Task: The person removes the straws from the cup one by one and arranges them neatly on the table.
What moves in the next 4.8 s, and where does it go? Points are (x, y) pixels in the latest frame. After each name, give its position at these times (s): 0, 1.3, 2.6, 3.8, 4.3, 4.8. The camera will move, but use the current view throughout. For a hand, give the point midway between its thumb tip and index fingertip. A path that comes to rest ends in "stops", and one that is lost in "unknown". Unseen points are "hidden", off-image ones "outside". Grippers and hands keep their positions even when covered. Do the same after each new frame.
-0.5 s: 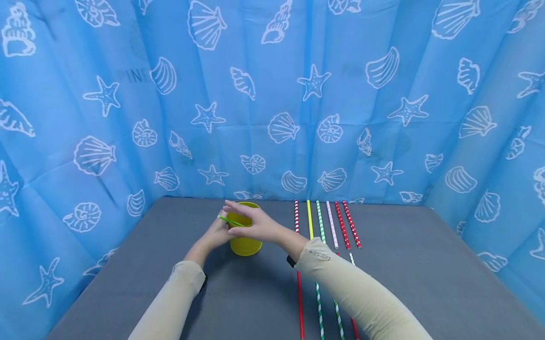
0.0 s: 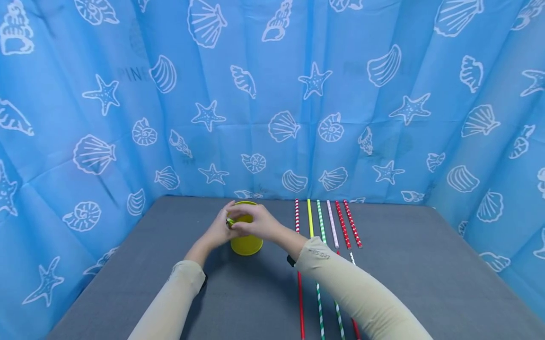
solid green straw: (232, 223) (295, 191) (354, 238) (380, 293) stops
right hand: (235, 219) (306, 163) (355, 208) (368, 256) (369, 262) (377, 272)

